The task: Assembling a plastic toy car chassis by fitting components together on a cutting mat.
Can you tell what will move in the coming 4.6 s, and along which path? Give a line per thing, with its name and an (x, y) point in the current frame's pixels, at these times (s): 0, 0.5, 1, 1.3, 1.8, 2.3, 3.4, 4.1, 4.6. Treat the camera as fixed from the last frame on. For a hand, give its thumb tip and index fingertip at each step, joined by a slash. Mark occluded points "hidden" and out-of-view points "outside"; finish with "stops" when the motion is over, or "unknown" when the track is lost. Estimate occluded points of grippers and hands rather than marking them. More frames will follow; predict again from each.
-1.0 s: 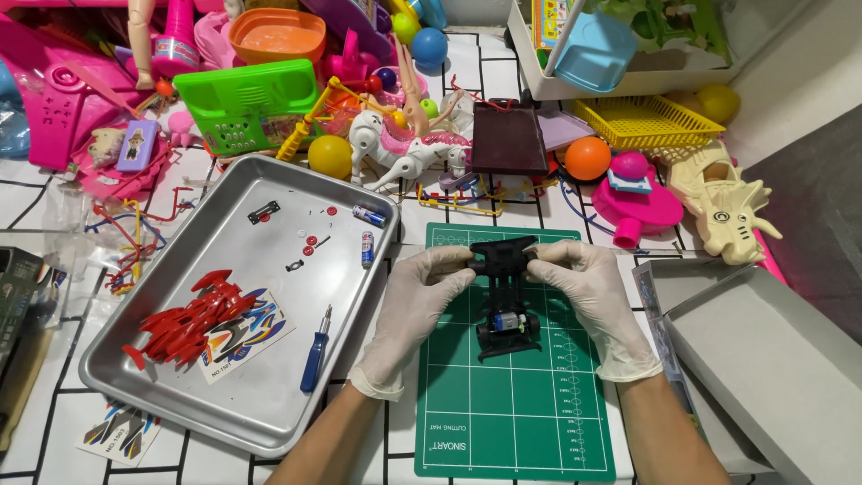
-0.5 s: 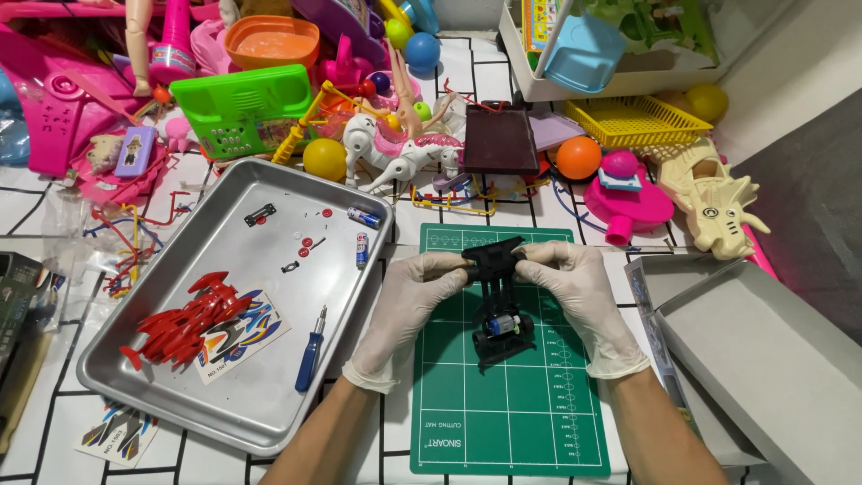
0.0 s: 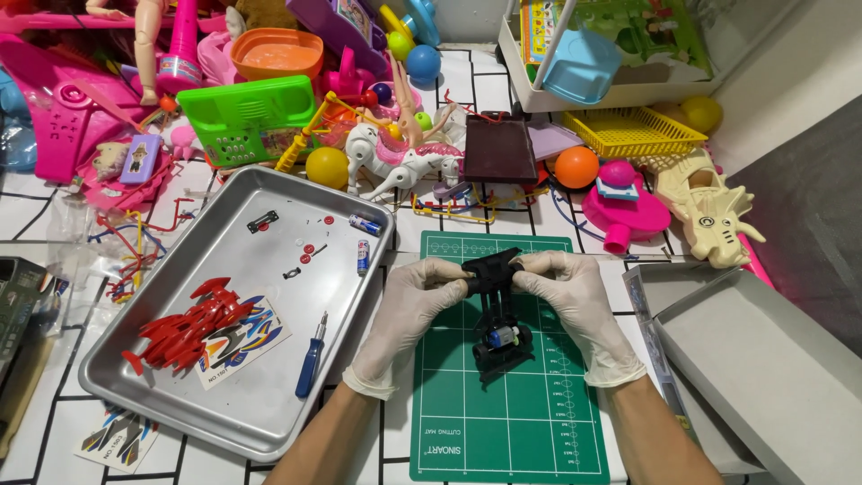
black toy car chassis: (497, 315) (495, 315) (498, 319) (492, 300) (488, 305) (480, 308) (493, 298) stops
left hand: (473, 284)/(468, 270) (469, 285)/(466, 273) (468, 288)/(467, 278) (460, 267)/(465, 254) (471, 277)/(463, 257) (454, 273)/(451, 258) (466, 265)/(469, 244) (470, 271)/(468, 253) (465, 261)/(471, 257)

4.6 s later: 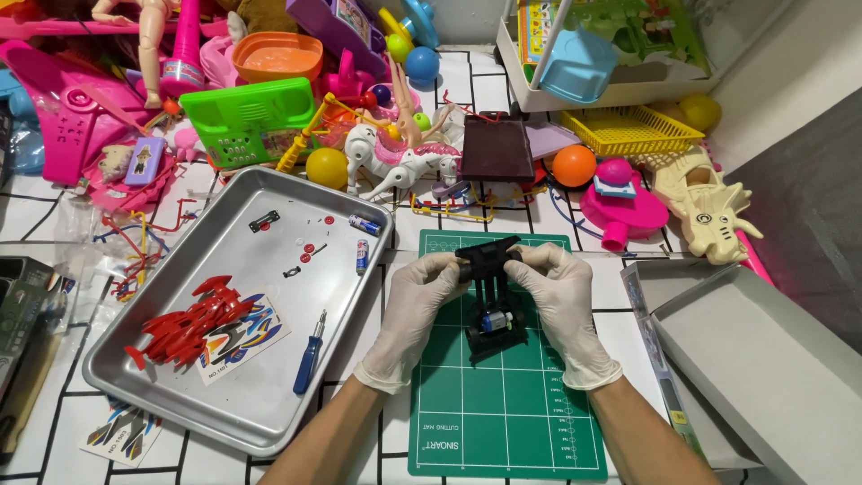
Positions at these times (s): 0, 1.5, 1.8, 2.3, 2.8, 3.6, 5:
black toy car chassis: (492, 298) (487, 297) (490, 298) (484, 299) (476, 297) (452, 302) (449, 295)
blue and white AA battery: (361, 256) (361, 256) (361, 256) (361, 256) (361, 256) (361, 256) (385, 235)
left hand: (461, 259)/(467, 256) (464, 267)/(455, 251) (469, 272)/(459, 257) (466, 267)/(453, 255) (463, 264)/(455, 255) (461, 284)/(449, 256) (431, 270)/(443, 252)
right hand: (504, 262)/(514, 257) (502, 262)/(507, 261) (502, 264)/(508, 262) (497, 264)/(503, 264) (493, 268)/(501, 261) (482, 273)/(483, 275) (384, 254)/(367, 227)

